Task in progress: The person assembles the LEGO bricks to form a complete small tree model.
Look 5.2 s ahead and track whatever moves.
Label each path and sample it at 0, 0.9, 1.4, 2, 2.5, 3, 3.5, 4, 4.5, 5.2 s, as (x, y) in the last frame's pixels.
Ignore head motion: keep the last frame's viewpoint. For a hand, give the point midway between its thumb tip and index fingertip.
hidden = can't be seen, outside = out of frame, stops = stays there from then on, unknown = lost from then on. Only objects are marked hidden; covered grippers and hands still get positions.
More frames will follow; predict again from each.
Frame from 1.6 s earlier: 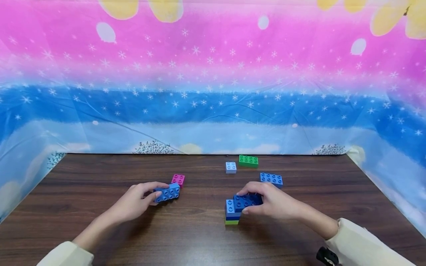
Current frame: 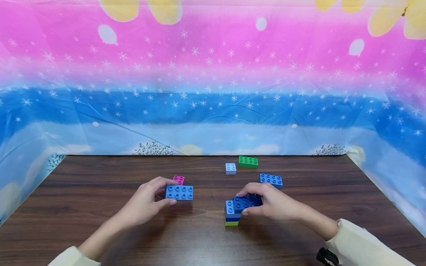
light blue 2x4 brick: (179, 193) (219, 202) stops
left hand: (175, 190) (212, 198) (215, 199) (218, 200) stops

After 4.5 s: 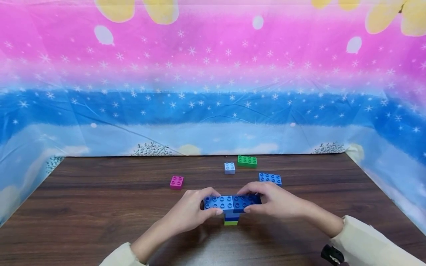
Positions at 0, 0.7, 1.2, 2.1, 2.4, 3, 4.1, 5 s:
light blue 2x4 brick: (270, 179) (270, 179) (270, 179) (269, 178) (270, 180) (271, 184) (266, 184) (245, 196)
right hand: (235, 199) (250, 184) (259, 176) (260, 175) (260, 177) (261, 181) (257, 181) (236, 193)

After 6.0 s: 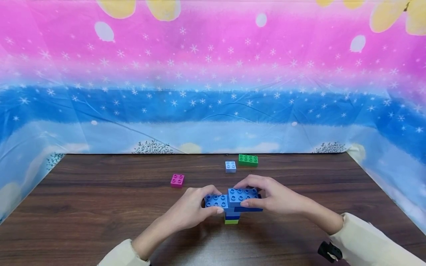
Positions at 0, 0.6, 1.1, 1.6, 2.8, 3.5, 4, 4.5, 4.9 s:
left hand: (219, 200) (219, 200) (219, 200) (219, 200) (218, 200) (195, 180) (180, 175) (178, 175) (176, 178)

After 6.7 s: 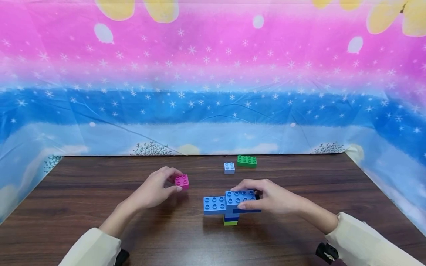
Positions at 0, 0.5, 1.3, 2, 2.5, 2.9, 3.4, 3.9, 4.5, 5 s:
pink 2x2 brick: (182, 182) (192, 187) (214, 196) (218, 198) stops
left hand: (180, 180) (190, 186) (210, 194) (216, 196) stops

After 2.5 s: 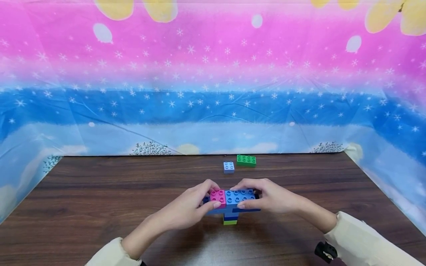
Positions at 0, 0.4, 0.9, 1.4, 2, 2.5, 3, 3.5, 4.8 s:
right hand: (230, 195) (230, 194) (229, 194) (230, 194) (230, 194) (230, 194) (231, 192) (242, 172) (243, 160)

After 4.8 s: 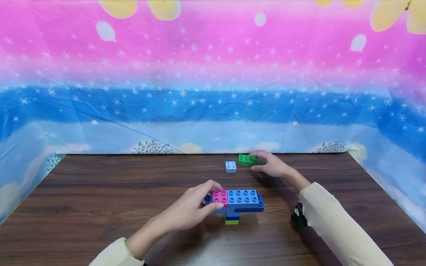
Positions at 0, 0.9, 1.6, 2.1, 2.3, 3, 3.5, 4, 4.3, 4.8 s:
green 2x4 brick: (248, 160) (253, 174) (256, 178) (262, 177) (263, 177) (261, 177) (253, 182) (245, 188) (240, 190) (237, 192)
right hand: (245, 160) (249, 170) (252, 174) (257, 174) (258, 175) (256, 175) (249, 179) (242, 184) (237, 188) (233, 189)

